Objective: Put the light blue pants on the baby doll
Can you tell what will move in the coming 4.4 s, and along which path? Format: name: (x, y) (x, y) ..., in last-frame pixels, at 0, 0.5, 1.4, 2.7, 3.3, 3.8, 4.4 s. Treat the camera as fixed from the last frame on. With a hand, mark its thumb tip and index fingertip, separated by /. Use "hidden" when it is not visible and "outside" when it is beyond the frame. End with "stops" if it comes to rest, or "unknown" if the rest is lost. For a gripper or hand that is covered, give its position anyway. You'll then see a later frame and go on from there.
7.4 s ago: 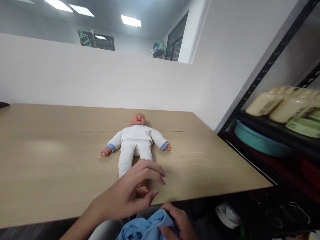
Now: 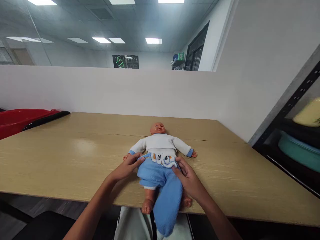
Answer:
light blue pants: (161, 177) (173, 189) (180, 197) (174, 216) (178, 216) (186, 209) (183, 198)
right hand: (172, 166)/(170, 162) (181, 180)/(184, 179) (188, 197)/(184, 188) (182, 218)/(183, 202) (193, 213)/(190, 210) (198, 209)/(195, 204) (192, 186)/(189, 183)

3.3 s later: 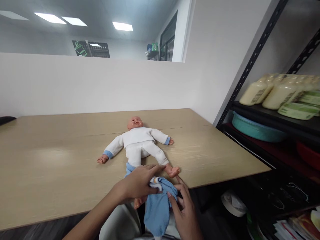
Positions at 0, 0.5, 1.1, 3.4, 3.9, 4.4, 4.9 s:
light blue pants: (158, 200) (163, 192) (160, 184) (147, 163) (145, 156) (142, 160) (138, 150)
baby doll in white outfit: (139, 142) (139, 142) (139, 142) (137, 143) (138, 141) (137, 142) (136, 134)
left hand: (159, 194)/(167, 169) (164, 185)/(171, 164) (159, 169)/(164, 168) (143, 164)/(144, 153) (143, 154)/(143, 146) (129, 163)/(127, 158) (124, 139)/(123, 141)
right hand: (171, 193)/(169, 192) (174, 189)/(172, 185) (168, 170)/(166, 169) (155, 150)/(155, 148) (152, 142)/(150, 140) (152, 146)/(150, 145) (145, 130)/(147, 132)

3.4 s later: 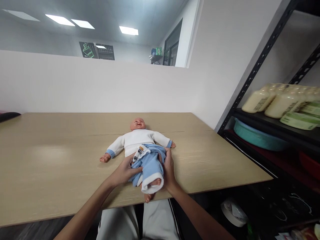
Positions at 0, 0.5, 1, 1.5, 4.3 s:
light blue pants: (149, 165) (148, 158) (144, 162) (140, 151) (147, 153)
baby doll in white outfit: (140, 144) (140, 143) (140, 144) (139, 135) (143, 139)
left hand: (146, 166)/(146, 154) (145, 156)/(146, 148) (131, 164)/(129, 159) (127, 140)/(126, 142) (131, 137)/(134, 139)
right hand: (157, 152)/(157, 150) (154, 144)/(152, 142) (154, 148)/(153, 147) (148, 132)/(150, 134) (160, 137)/(157, 139)

